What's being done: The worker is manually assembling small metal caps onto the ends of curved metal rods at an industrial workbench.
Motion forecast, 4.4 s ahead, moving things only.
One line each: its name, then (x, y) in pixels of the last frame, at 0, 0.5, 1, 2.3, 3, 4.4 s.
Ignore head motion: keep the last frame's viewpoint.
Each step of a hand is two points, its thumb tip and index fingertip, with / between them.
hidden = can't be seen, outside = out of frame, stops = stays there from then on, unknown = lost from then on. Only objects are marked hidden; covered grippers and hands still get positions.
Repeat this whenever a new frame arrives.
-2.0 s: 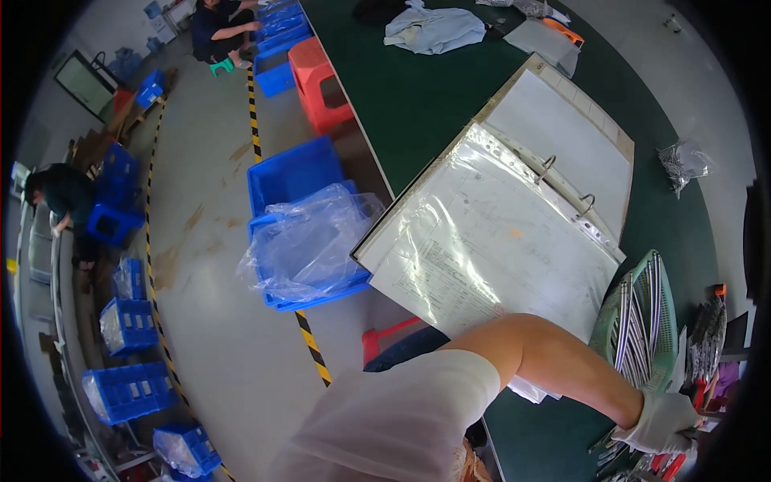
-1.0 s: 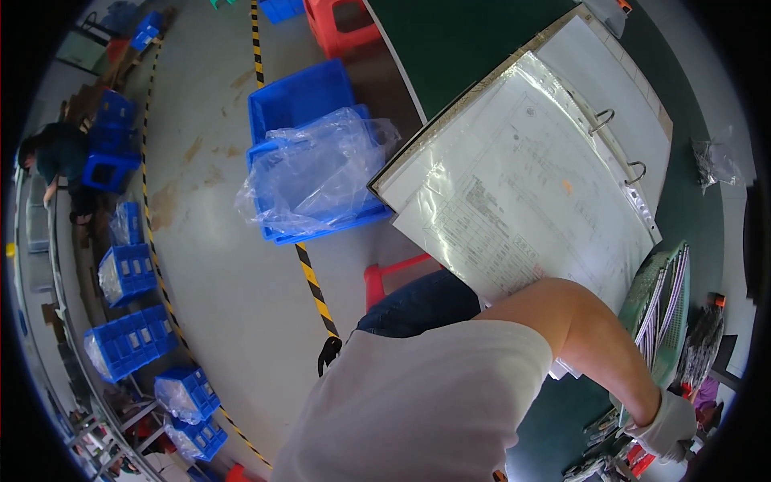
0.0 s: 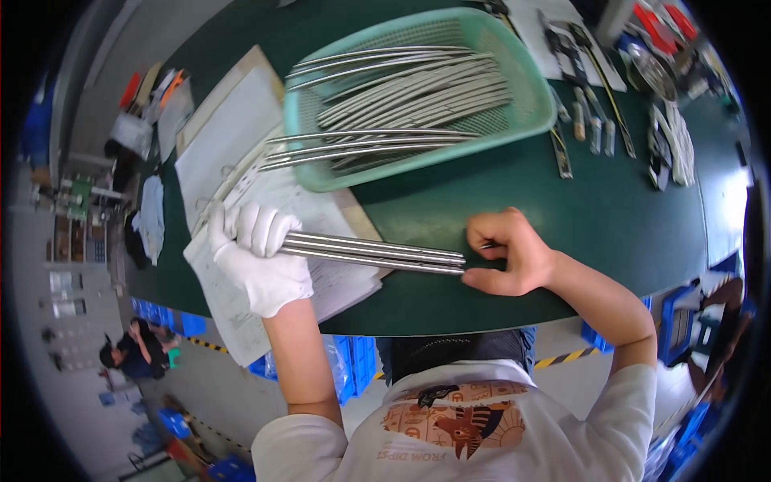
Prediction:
bundle of steel rods: (355, 251) (347, 251) hidden hidden (331, 268) (358, 259)
thin black gauge tool: (490, 245) hidden hidden hidden hidden (461, 242)
left hand: (217, 195)/(230, 239) (236, 203)/(244, 226) (361, 142)/(350, 132) (251, 194)/(258, 186) (224, 267)/(232, 260) (412, 255)/(386, 254)
right hand: (468, 280)/(495, 252) (417, 302)/(441, 279) (370, 245)/(390, 228) (403, 227)/(410, 235) (427, 237)/(435, 247) (468, 245)/(468, 235)

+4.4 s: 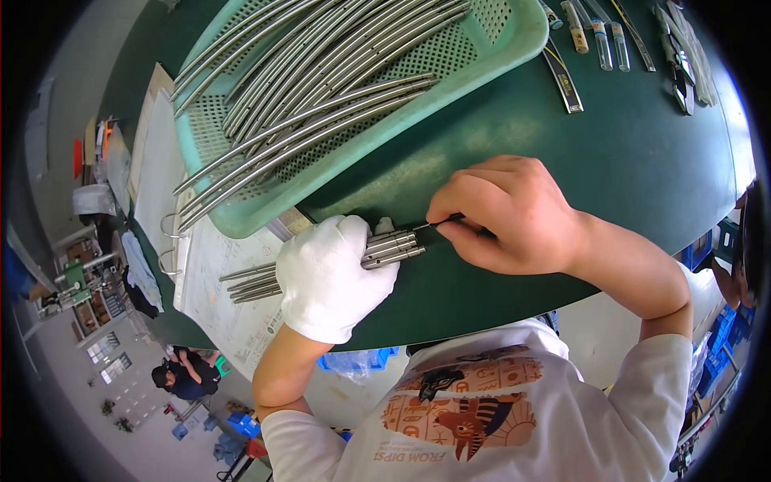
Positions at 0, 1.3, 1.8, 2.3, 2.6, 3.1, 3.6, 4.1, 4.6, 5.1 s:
thin black gauge tool: (441, 222) (422, 237) (425, 237) (436, 235) (438, 233) (445, 233) (451, 231) (439, 236) (446, 234) (435, 233)
right hand: (452, 221)/(447, 213) (444, 231)/(440, 219) (440, 241)/(444, 225) (455, 240)/(472, 214) (458, 238)/(475, 211) (459, 239)/(474, 217) (454, 244)/(472, 218) (453, 244)/(475, 218) (453, 237)/(468, 218) (449, 240)/(469, 220)

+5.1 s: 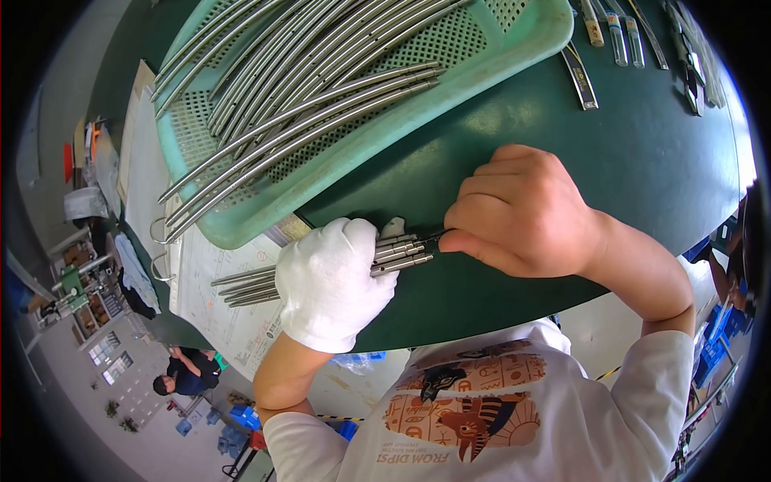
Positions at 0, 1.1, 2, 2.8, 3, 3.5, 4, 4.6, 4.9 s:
right hand: (453, 242)/(475, 222) (450, 238)/(453, 219) (448, 243)/(446, 225) (461, 233)/(457, 220) (458, 235)/(454, 225) (451, 236)/(464, 226) (445, 242)/(458, 230) (451, 241)/(453, 226) (455, 234)/(454, 220)

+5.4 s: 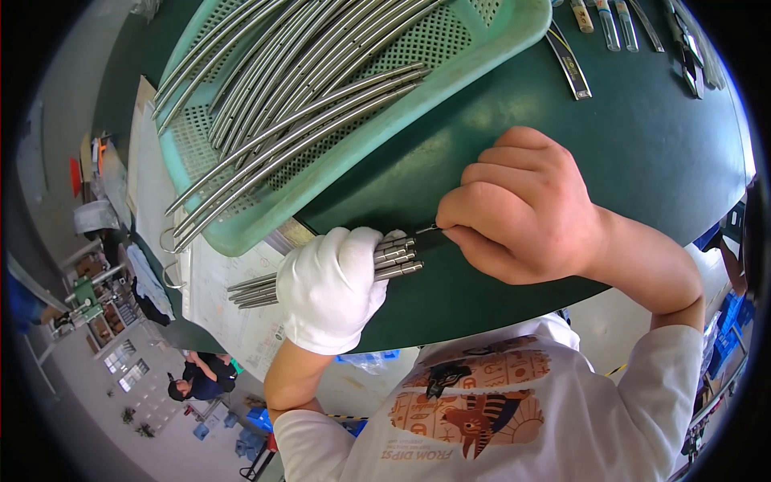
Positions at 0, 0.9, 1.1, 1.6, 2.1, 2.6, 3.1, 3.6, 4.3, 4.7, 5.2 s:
thin black gauge tool: (431, 229) (424, 240) (426, 240) (436, 235) (439, 233) (435, 233) (440, 230) (434, 230) (440, 229) (431, 234) (403, 235)
left hand: (380, 252)/(373, 232) (380, 255)/(372, 238) (384, 251)/(371, 238) (385, 251)/(372, 237) (387, 250)/(373, 237) (383, 253)/(376, 237) (380, 262)/(376, 235) (382, 264)/(376, 235) (382, 265)/(377, 233) (379, 267)/(374, 238) (375, 254)/(358, 239)
right hand: (466, 221)/(468, 211) (445, 242)/(453, 224) (444, 243)/(466, 225) (458, 239)/(470, 215) (458, 235)/(469, 215) (463, 233)/(474, 211) (458, 233)/(475, 210) (458, 232)/(465, 213) (456, 233)/(460, 210) (452, 236)/(449, 217) (422, 239)/(432, 222)

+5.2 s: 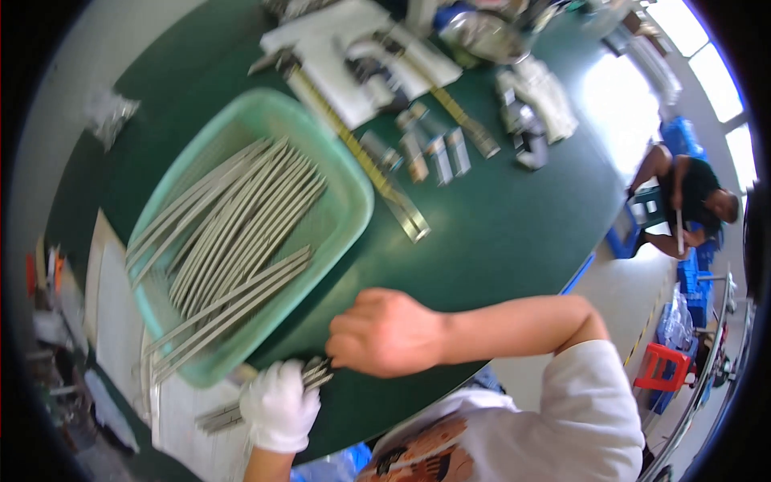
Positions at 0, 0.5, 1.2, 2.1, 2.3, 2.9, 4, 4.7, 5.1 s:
bundle of steel rods: (270, 398) (271, 389) (299, 363) (277, 396) (277, 393) stops
thin black gauge tool: (328, 361) (338, 354) hidden (354, 352) (344, 353) (354, 348) (351, 358) (350, 358) (356, 350)
left hand: (313, 381)/(297, 370) (319, 376)/(305, 367) (305, 365)/(291, 363) (322, 380)/(306, 370) (325, 378)/(307, 369) (325, 378)/(310, 367) (322, 378)/(308, 367) (323, 379)/(304, 366) (324, 372)/(309, 366)
right hand: (343, 362)/(346, 348) (347, 356)/(347, 344) (333, 356)/(347, 339) (361, 355)/(349, 343) (362, 355)/(352, 342) (364, 349)/(349, 336) (376, 342)/(364, 349) (358, 358)/(357, 351) (353, 356)/(361, 340)

